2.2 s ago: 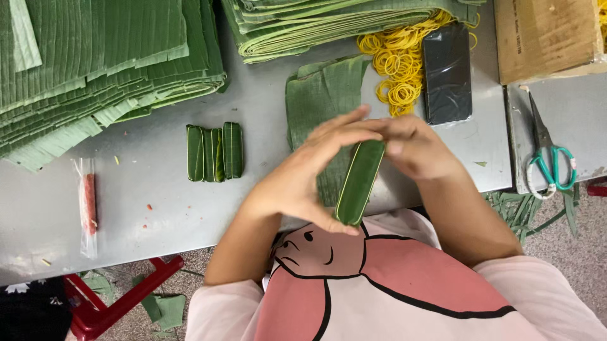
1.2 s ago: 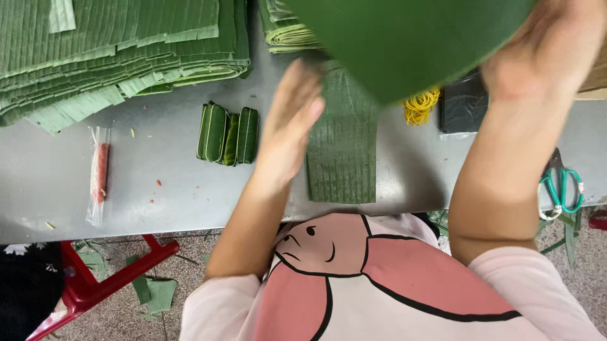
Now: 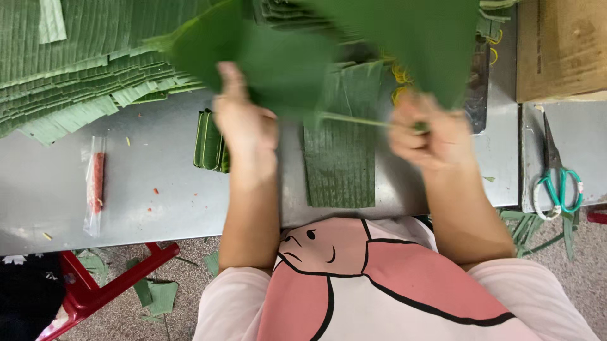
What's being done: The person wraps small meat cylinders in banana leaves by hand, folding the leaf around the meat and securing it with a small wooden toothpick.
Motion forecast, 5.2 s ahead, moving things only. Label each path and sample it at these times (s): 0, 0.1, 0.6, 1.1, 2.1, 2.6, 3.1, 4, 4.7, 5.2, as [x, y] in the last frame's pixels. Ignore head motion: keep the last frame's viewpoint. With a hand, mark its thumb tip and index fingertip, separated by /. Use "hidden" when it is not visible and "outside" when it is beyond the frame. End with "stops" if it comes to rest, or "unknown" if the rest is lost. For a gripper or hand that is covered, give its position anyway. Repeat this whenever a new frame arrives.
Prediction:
dark green banana leaf: [261, 62] [198, 59] [323, 70] [233, 60] [195, 88] [225, 86] [290, 104] [329, 180] stops
left hand: [230, 71]/[257, 87] [195, 67]/[226, 55] [297, 78]/[301, 64] [242, 76]/[261, 69] [203, 105]/[212, 86] [231, 102]/[238, 80] [321, 152]/[280, 87] [267, 97]/[278, 79] [187, 145]/[204, 111] [281, 54]/[295, 35]
right hand: [429, 105]/[427, 121] [478, 119]/[480, 126] [357, 113]/[358, 111] [443, 122]/[431, 149] [524, 127]/[465, 133] [409, 164]/[421, 188] [494, 178]/[466, 180] [325, 73]/[336, 79] unknown

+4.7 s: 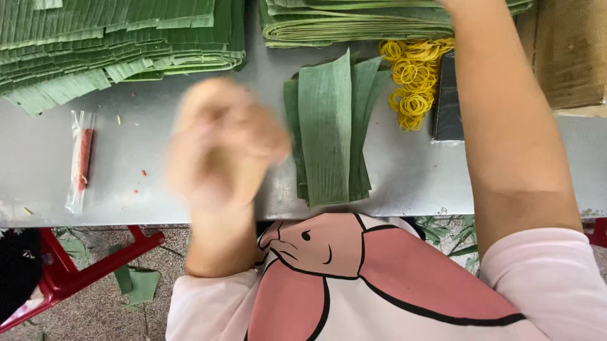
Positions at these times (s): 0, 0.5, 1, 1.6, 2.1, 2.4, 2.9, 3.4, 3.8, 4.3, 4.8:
banana leaf wrapper: hidden [396, 57] [373, 55] [403, 58] [404, 63] [129, 91] [420, 101] [369, 184] [368, 161] [343, 126] [343, 131]
plastic-wrapped meat stick: [82, 159] [82, 159] [82, 159] [82, 159] [82, 159] [82, 159] [82, 159] [82, 159] [82, 159] [82, 159] [99, 142]
left hand: [223, 132]/[242, 100] [311, 51]/[325, 34] [304, 57]/[320, 48] [280, 56]/[320, 38] [298, 65]/[309, 60] [158, 75]/[176, 60] [370, 118]/[379, 111] [395, 160]/[392, 153] [350, 173]/[334, 148] [313, 165]/[298, 125] [104, 146]/[84, 148]

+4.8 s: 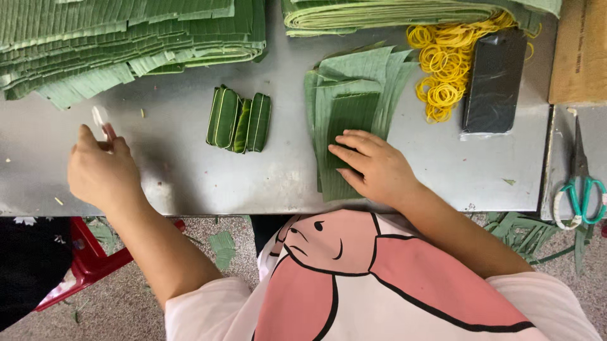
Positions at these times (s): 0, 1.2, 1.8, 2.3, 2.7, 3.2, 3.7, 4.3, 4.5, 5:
banana leaf wrapper: [349, 123] [353, 127] [353, 131] [345, 118] [345, 157] [350, 152] [347, 143] [341, 116] [342, 105] [343, 72]
plastic-wrapped meat stick: [106, 131] [349, 147] [336, 133] [325, 122] [323, 164] hidden hidden hidden hidden hidden
left hand: [114, 135]/[95, 136] [337, 155]/[331, 145] [343, 148]/[343, 132] [342, 172]/[345, 153] [342, 202]/[340, 197] [346, 156]/[349, 143] [341, 152]/[338, 140] [338, 120]/[331, 109] [335, 118]/[334, 100] [345, 90]/[336, 54]
right hand: [340, 171]/[333, 148] [360, 157]/[364, 143] [358, 152]/[360, 134] [366, 134]/[353, 112] [362, 178]/[352, 159] [357, 172]/[356, 150] [354, 156]/[357, 139] [353, 131]/[349, 113] [352, 118]/[349, 96] [359, 90]/[360, 53]

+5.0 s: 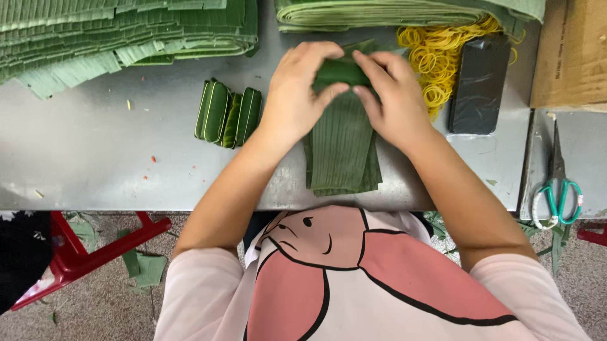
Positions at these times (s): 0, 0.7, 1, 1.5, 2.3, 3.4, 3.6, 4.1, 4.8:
banana leaf wrapper: [341, 73] [350, 134] [373, 151] [375, 166] [393, 169] [382, 163] [385, 163] [388, 159] [360, 125]
yellow rubber band: hidden hidden hidden hidden hidden hidden hidden [405, 140] [362, 142]
left hand: [343, 91]/[335, 54] [359, 150]/[353, 127] [362, 197]/[363, 102] [370, 179]/[379, 134] [372, 204]/[388, 136] [367, 183]/[384, 134] [371, 186]/[384, 133] [386, 201]/[377, 120] [368, 168]/[352, 91]
right hand: [356, 92]/[358, 55] [356, 177]/[351, 142] [371, 190]/[380, 127] [367, 195]/[363, 153] [409, 151]/[394, 129] [458, 85]/[458, 78] [463, 85]/[465, 78] [415, 131]/[415, 123] [382, 185]/[383, 182]

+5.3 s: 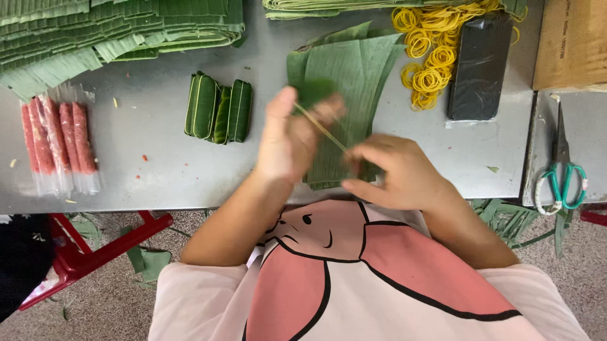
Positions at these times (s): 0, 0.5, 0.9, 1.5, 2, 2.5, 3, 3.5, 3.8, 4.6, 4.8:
banana leaf wrapper: [315, 99] [344, 146] [355, 134] [232, 123] [210, 98] stops
pale green banana leaf: hidden hidden hidden hidden [375, 22] [363, 70] [157, 47] [355, 69] [363, 79] [316, 88] [199, 64]
yellow rubber band: [322, 128] [346, 155] [359, 138] [230, 123] [209, 98] stops
left hand: [299, 104]/[323, 82] [365, 172]/[330, 112] [372, 177]/[350, 92] [252, 173]/[236, 115] [256, 124]/[244, 83] [306, 74]/[318, 67] [143, 53]/[177, 43] [336, 106]/[332, 97] [312, 90]/[332, 78] [277, 84]/[290, 72] [192, 66]/[205, 38]
right hand: [355, 188]/[357, 168] [362, 146]/[342, 116] [378, 164]/[354, 133] [366, 55]/[365, 46] [368, 65]/[355, 57] [372, 98]/[362, 88] [504, 154]/[495, 165] [379, 119]/[385, 91] [380, 124]/[381, 107] [351, 163]/[344, 169] [431, 142]/[431, 155]

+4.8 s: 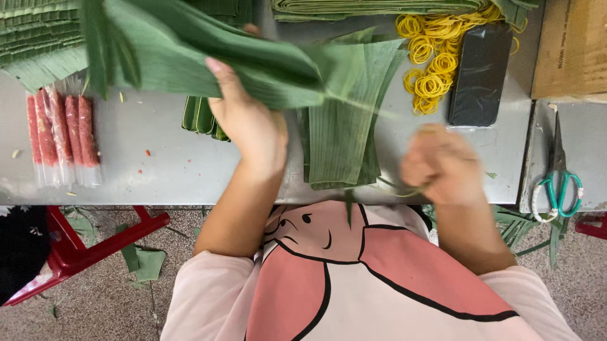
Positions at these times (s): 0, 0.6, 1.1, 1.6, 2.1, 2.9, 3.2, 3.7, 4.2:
pale green banana leaf: [218, 62] [349, 76] [339, 86] [294, 69] [412, 144] [358, 147] [364, 195] [403, 109] [354, 112]
left hand: [212, 64]/[225, 37] [358, 116]/[359, 111] [345, 89]/[352, 81] [235, 36]/[275, 11] [379, 179]/[388, 176] [364, 134]/[369, 133] [386, 183]/[366, 176] [352, 127]/[335, 104] [302, 126]/[294, 114]
right hand: [440, 148]/[440, 160] [370, 144]/[394, 124] [379, 152]/[383, 142] [437, 238]/[436, 226] [436, 141]/[432, 110] [373, 197]/[377, 157] [376, 161]/[394, 149] [438, 116]/[443, 106] [346, 160]/[334, 135]

